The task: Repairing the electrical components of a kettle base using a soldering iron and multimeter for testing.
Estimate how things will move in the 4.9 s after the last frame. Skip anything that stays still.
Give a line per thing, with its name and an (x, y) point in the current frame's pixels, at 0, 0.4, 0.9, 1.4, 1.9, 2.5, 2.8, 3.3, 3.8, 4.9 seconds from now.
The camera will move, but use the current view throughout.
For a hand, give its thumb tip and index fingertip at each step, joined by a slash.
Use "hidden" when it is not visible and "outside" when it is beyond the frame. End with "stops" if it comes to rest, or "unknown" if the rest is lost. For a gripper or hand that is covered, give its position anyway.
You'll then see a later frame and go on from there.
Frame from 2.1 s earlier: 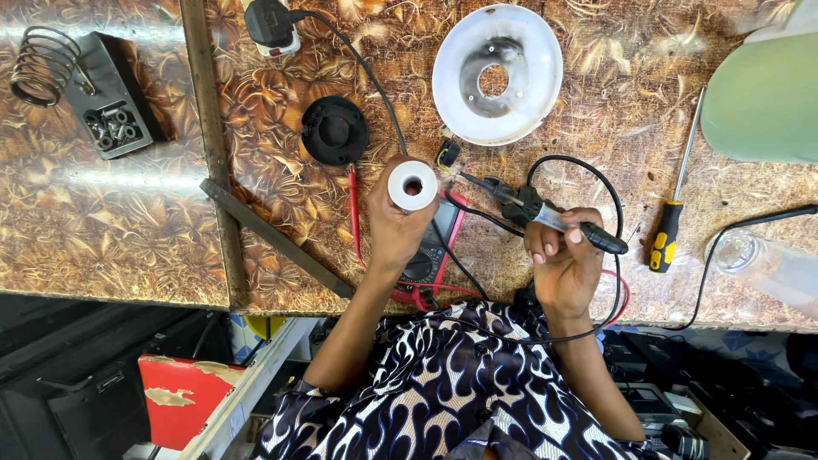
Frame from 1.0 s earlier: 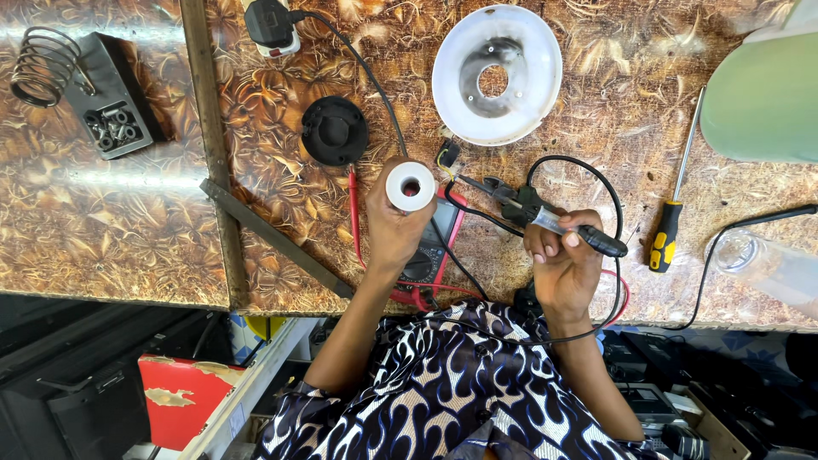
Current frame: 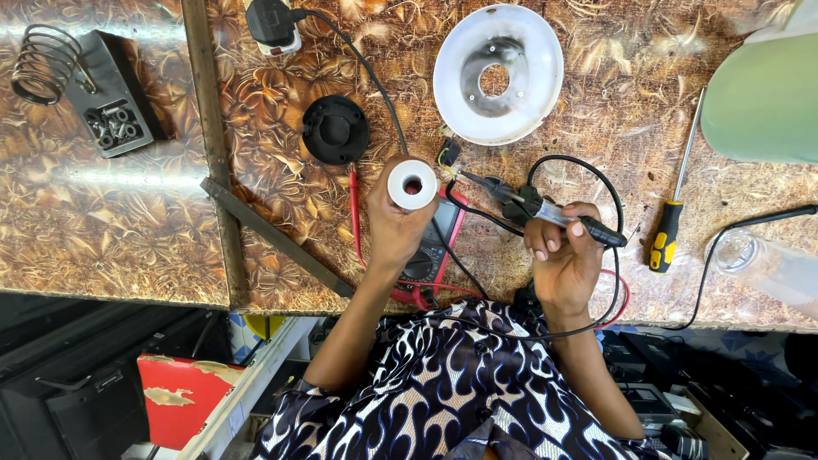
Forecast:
black-handled soldering iron: (547, 212) (547, 214) (548, 218) (542, 223) (541, 226) (539, 228) (539, 229) (539, 232) (541, 232) (693, 220)
left hand: (437, 186)/(428, 171) (437, 188)/(427, 171) (436, 186)/(427, 171) (436, 187)/(427, 171) (437, 185)/(428, 172) (436, 186)/(427, 171) (437, 188)/(429, 173) (436, 188)/(427, 172) (437, 189)/(426, 172) (426, 198)/(415, 188)
right hand: (574, 225)/(569, 214) (573, 229)/(570, 219) (571, 235)/(572, 223) (558, 246)/(563, 239) (554, 255)/(559, 249) (552, 257)/(558, 250) (550, 259)/(557, 252) (550, 263)/(556, 258) (551, 262)/(557, 256) (665, 255)/(678, 232)

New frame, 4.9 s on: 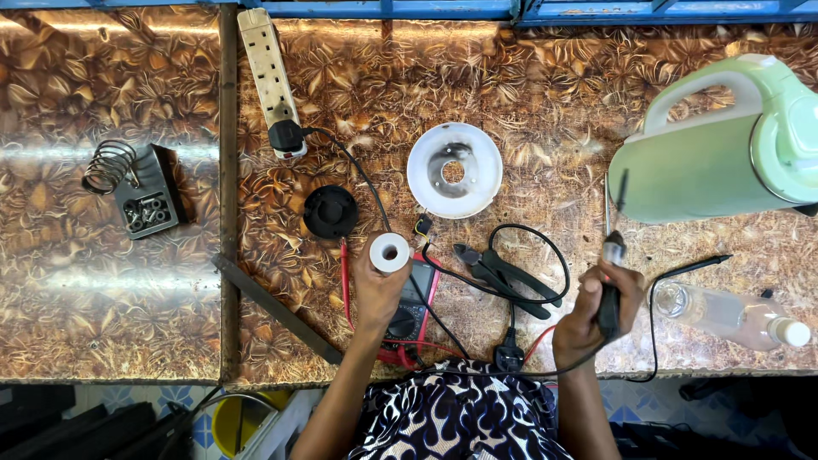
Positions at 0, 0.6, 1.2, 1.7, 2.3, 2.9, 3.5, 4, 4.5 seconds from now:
white solder wire spool: (390, 253) (398, 259) (405, 267) (408, 261) stops
black-handled soldering iron: (613, 253) (558, 265) (557, 268) (528, 263) (524, 267) stops
left hand: (410, 255)/(401, 248) (419, 260)/(410, 245) (425, 271)/(416, 252) (425, 262)/(416, 244) stops
right hand: (600, 281)/(607, 264) (595, 268)/(571, 263) (596, 263)/(579, 267) (557, 265)/(544, 264) (553, 269)/(541, 268) (550, 272)/(539, 269) (547, 274)/(536, 273) stops

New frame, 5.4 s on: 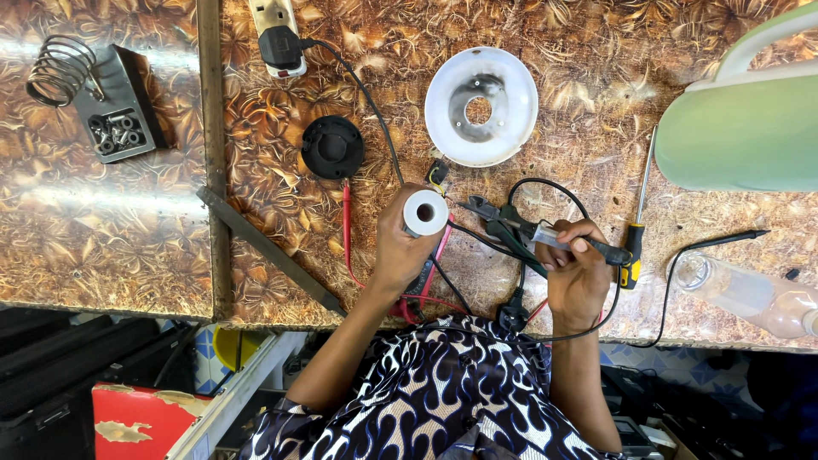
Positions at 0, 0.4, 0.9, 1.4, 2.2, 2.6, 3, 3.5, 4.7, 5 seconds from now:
black-handled soldering iron: (546, 236) (545, 235) (545, 236) (554, 236) (558, 234) (547, 235) (544, 235) (545, 236) (518, 268) (517, 268)
right hand: (575, 247)/(563, 242) (576, 243)/(562, 240) (576, 245)/(563, 242) (590, 250)/(576, 239) (589, 246)/(576, 241) (580, 244)/(565, 240) (575, 241)/(561, 238) (575, 245)/(562, 238) (529, 292)/(510, 291) (527, 295)/(510, 292)

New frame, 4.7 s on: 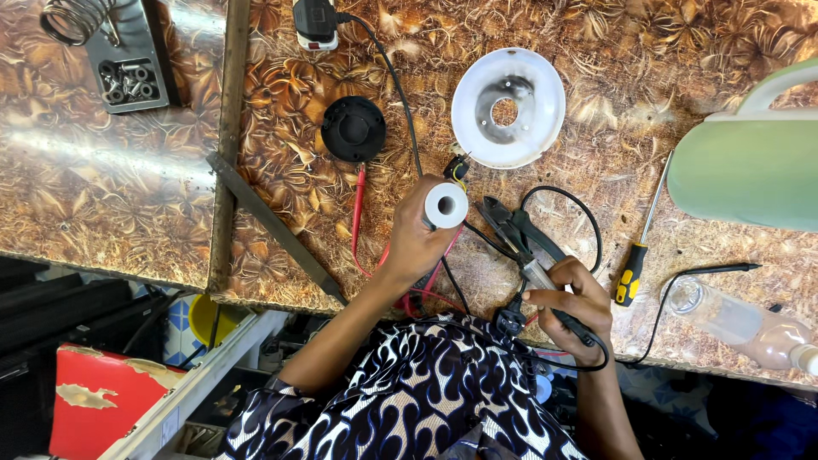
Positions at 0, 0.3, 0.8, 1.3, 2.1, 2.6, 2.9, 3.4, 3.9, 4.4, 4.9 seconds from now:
white solder wire spool: (446, 206) (448, 206) (450, 209) (452, 211) (457, 214) (442, 206) (434, 180) (442, 158) (449, 160) stops
black-handled soldering iron: (534, 272) (533, 272) (535, 276) (557, 271) (553, 261) (575, 255) (564, 216) (551, 209) stops
left hand: (458, 213)/(457, 188) (458, 215)/(459, 191) (460, 215)/(460, 192) (463, 218)/(465, 195) (466, 221)/(467, 197) (459, 214)/(458, 188) (453, 191)/(450, 174) (460, 165)/(457, 147) (464, 170)/(463, 151) stops
right hand: (543, 297)/(524, 294) (541, 300)/(523, 295) (543, 300)/(526, 298) (577, 298)/(568, 288) (579, 282)/(567, 271) (606, 271)/(591, 257) (597, 230)/(581, 213) (582, 219)/(568, 205) stops

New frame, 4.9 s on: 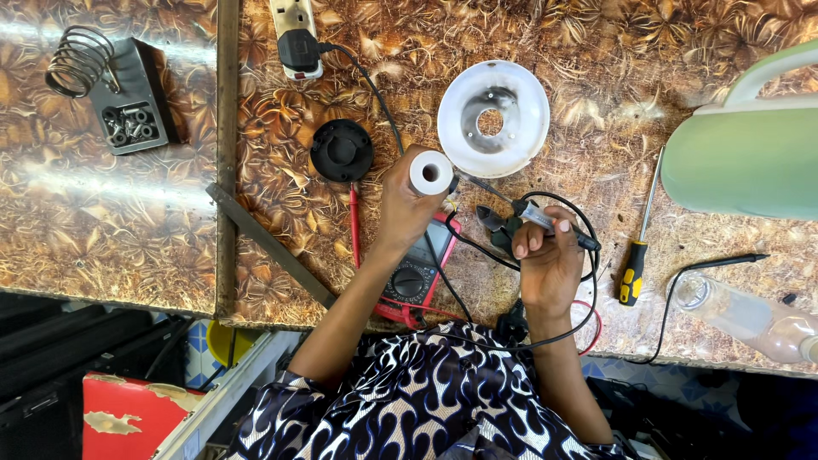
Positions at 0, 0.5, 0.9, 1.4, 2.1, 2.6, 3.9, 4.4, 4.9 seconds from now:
white solder wire spool: (431, 172) (431, 173) (432, 171) (432, 171) (430, 170) (434, 202) (461, 255) (463, 253) (435, 226)
black-handled soldering iron: (534, 213) (534, 214) (534, 214) (536, 218) (538, 219) (560, 215) (517, 230) (535, 226) (560, 228)
left hand: (448, 181)/(445, 161) (450, 180)/(443, 160) (449, 179)/(444, 162) (451, 176)/(445, 160) (446, 177)/(443, 153) (458, 210)/(455, 192) (490, 264)/(482, 241) (485, 270)/(487, 248) (459, 226)/(450, 215)
right hand: (563, 224)/(550, 210) (563, 224)/(550, 210) (563, 225)/(551, 211) (562, 232)/(553, 217) (562, 233)/(555, 219) (567, 249)/(564, 231) (498, 253)/(497, 255) (520, 251)/(513, 246) (516, 269)/(531, 244)

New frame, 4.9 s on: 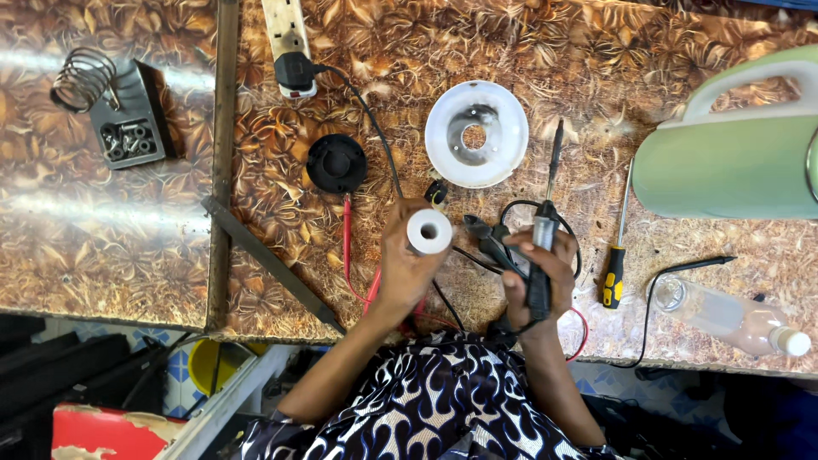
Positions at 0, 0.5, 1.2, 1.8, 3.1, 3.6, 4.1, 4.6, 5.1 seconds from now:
white solder wire spool: (428, 233) (400, 192) (402, 192) (403, 191) stops
black-handled soldering iron: (544, 230) (517, 240) (515, 236) (511, 237) (500, 249) stops
left hand: (451, 232)/(442, 222) (421, 191)/(410, 183) stops
right hand: (505, 269)/(518, 246) (548, 253)/(532, 234) (545, 253)/(531, 228) (541, 253)/(526, 230) (511, 267)/(500, 268) stops

